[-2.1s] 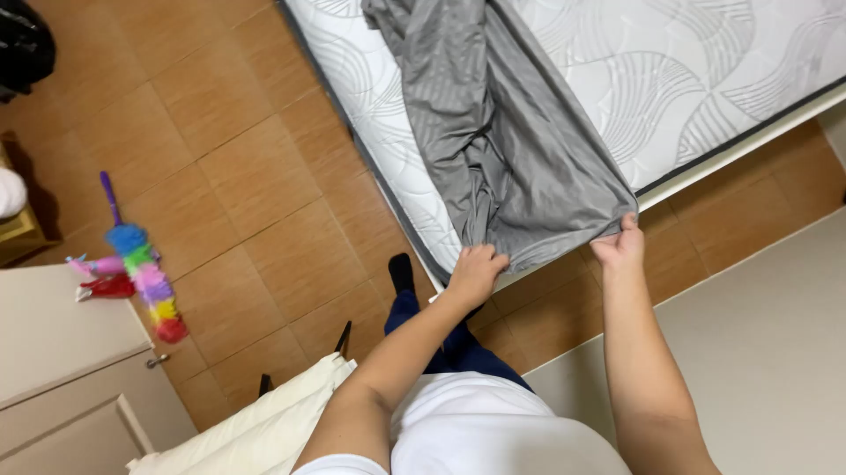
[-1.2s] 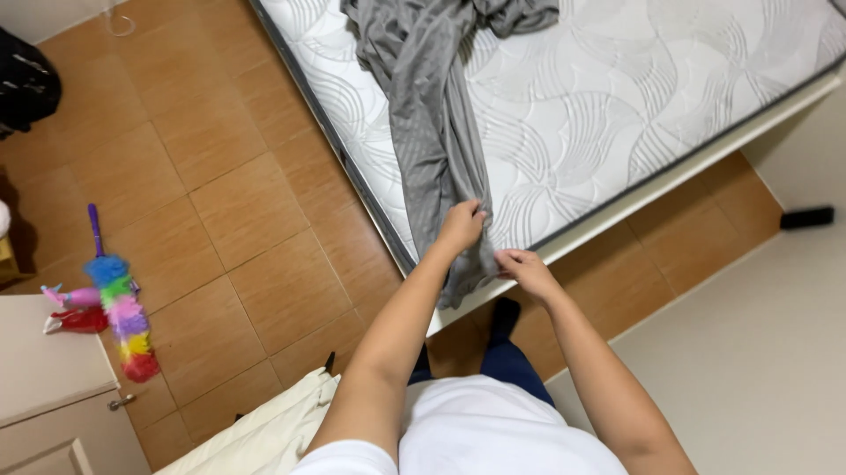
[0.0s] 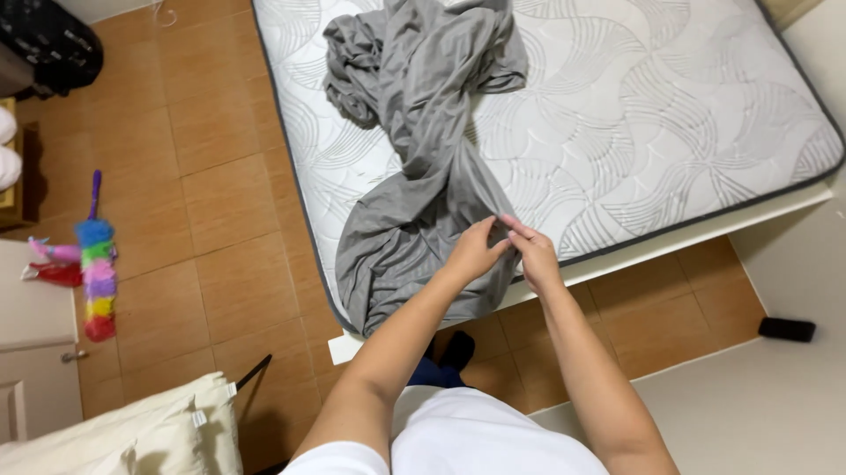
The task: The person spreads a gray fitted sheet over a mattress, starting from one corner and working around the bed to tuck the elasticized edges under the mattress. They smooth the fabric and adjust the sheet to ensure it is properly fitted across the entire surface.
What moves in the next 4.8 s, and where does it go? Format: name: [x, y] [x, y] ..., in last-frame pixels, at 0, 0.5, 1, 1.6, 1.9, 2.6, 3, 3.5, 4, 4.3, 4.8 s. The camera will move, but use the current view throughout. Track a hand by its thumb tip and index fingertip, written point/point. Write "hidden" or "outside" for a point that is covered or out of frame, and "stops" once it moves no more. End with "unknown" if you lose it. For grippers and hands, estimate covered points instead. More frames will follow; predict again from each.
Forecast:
gray fitted sheet: [423, 165] [446, 171] [445, 148] [439, 138] [442, 136] [453, 100] [430, 124] [419, 142] [409, 120] [420, 128] [482, 137]
left hand: [508, 240]/[496, 220] [557, 280]/[560, 278] [496, 168]/[485, 155] [503, 151]/[469, 135] [492, 183]/[466, 174] [408, 90]/[405, 81] [338, 74]/[335, 68] [313, 125]/[285, 126] [484, 175]/[468, 161] [502, 161]/[506, 156] [540, 198]/[540, 188]
right hand: [512, 234]/[504, 220] [553, 229]/[552, 209] [562, 207]/[555, 203] [523, 181]/[516, 182] [524, 167]/[515, 169] [473, 171]/[471, 173] [470, 184]/[471, 183] [485, 190]/[486, 190] [469, 166]/[471, 160] [518, 189]/[515, 207] [660, 119]/[642, 117]

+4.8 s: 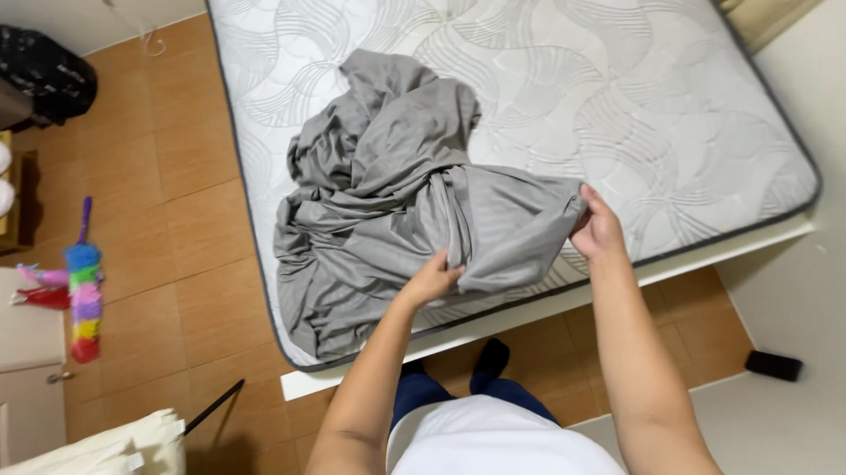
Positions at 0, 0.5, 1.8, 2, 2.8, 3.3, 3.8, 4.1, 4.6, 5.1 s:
gray fitted sheet: [403, 205] [442, 202] [569, 142] [579, 140] [626, 122] [547, 124] [537, 122] [552, 121] [601, 118] [609, 127]
left hand: [463, 267]/[465, 256] [600, 214]/[606, 184] [701, 149]/[696, 128] [695, 131]/[699, 119] outside [714, 110]/[714, 103] [700, 70]/[731, 53] [616, 67]/[630, 36] [782, 125]/[791, 107] [765, 93]/[787, 59]
right hand: [585, 187]/[568, 184] [637, 210]/[626, 196] [840, 76]/[791, 74] outside/[785, 69] [822, 64]/[790, 64] [739, 102]/[728, 109] [686, 144]/[691, 129] [787, 104]/[782, 97] outside [805, 132]/[789, 137]

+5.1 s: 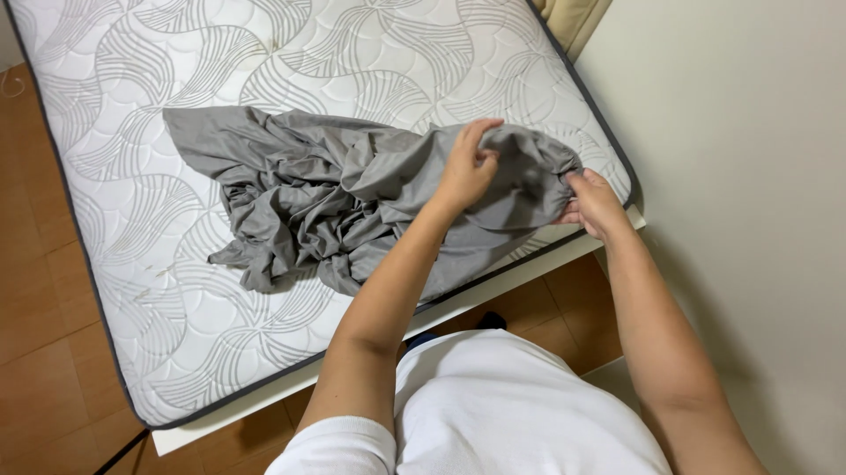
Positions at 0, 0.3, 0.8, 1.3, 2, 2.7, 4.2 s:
gray fitted sheet: [370, 191] [343, 197] [309, 194] [270, 196] [280, 228] [230, 250] [217, 189]
left hand: [493, 154]/[501, 122] [494, 221]/[485, 204] [392, 232]/[393, 226] [350, 261]/[351, 249] [394, 288]/[410, 249] [326, 269]/[333, 250] outside
right hand: [564, 176]/[557, 179] [572, 141]/[560, 141] [485, 174]/[491, 173] [409, 199]/[405, 192] [478, 238]/[472, 241] [329, 288]/[347, 243] [388, 258]/[397, 246]

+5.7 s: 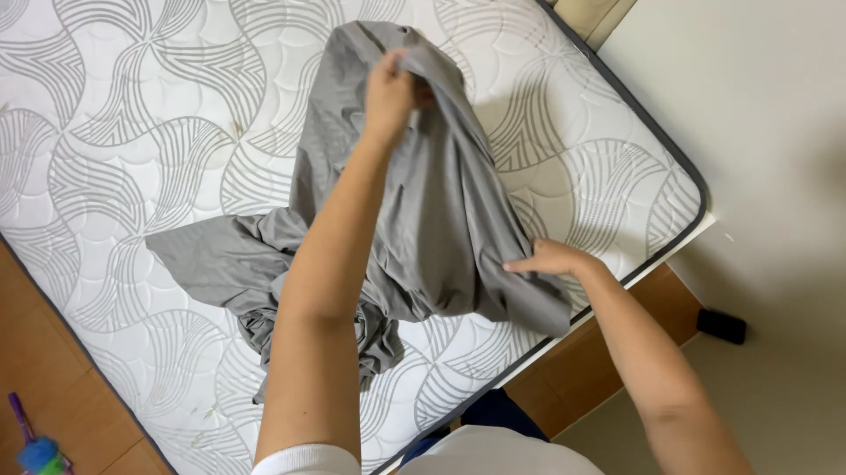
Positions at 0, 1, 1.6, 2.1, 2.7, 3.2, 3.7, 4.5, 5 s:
gray fitted sheet: [397, 211] [375, 230] [339, 297] [391, 258] [445, 193] [499, 166] [480, 164] [473, 176] [475, 194]
left hand: [413, 64]/[421, 52] [340, 200]/[346, 195] [501, 318]/[535, 297] [570, 231]/[578, 220] [666, 150]/[674, 138] [711, 116]/[706, 89] [693, 124]/[680, 110] [686, 142]/[685, 125] [619, 261]/[610, 231]
right hand: [506, 270]/[532, 251] [645, 211]/[628, 203] [560, 361]/[556, 328] [661, 342]/[650, 311] [738, 219]/[727, 215] [732, 185]/[728, 180] [708, 181]/[694, 186] [713, 195]/[702, 197] [689, 248]/[693, 240]

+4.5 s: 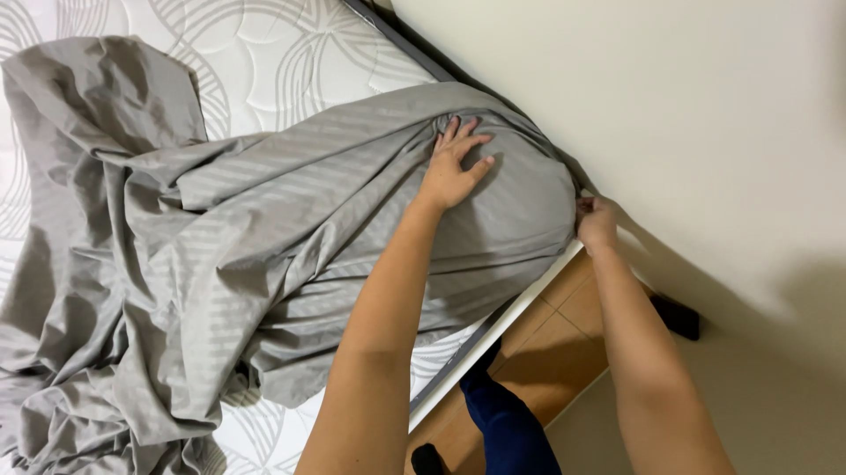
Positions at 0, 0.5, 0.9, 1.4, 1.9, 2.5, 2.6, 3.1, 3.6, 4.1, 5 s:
gray fitted sheet: [238, 251] [239, 276] [233, 278] [266, 293] [219, 348] [228, 425] [201, 443] outside outside outside outside
left hand: [490, 164]/[489, 139] [415, 344]/[400, 305] [372, 369]/[371, 358] [314, 465]/[318, 451] outside outside/[208, 464] outside outside outside outside outside
right hand: [584, 202]/[574, 204] [560, 274]/[564, 263] [420, 353]/[420, 348] [435, 377]/[433, 369] [345, 457]/[347, 446] outside outside outside outside outside outside

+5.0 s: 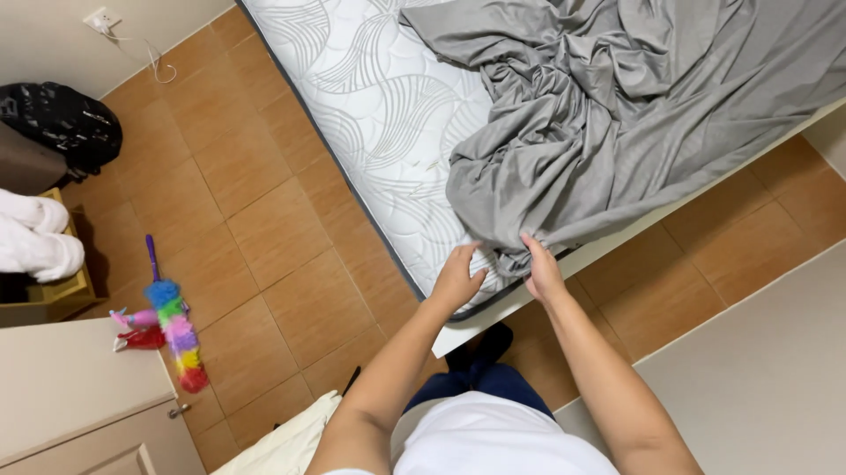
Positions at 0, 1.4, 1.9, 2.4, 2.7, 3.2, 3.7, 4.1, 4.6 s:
gray fitted sheet: [608, 112] [466, 129] [475, 145] [467, 95] [474, 73] [472, 84] [426, 96] [417, 106] [413, 113]
left hand: [484, 265]/[480, 240] [427, 157]/[430, 160] [387, 132]/[394, 130] [434, 96]/[438, 101] [432, 102]/[437, 107] [433, 161]/[437, 164] [356, 261]/[385, 242] [351, 184]/[363, 181] [262, 227]/[275, 236]
right hand: [529, 233]/[518, 228] [493, 274]/[477, 253] [493, 319]/[507, 309] [491, 296]/[485, 253] [405, 233]/[410, 232] [428, 299]/[435, 276] [436, 317]/[449, 279] [440, 301]/[449, 285] [439, 271]/[445, 271]

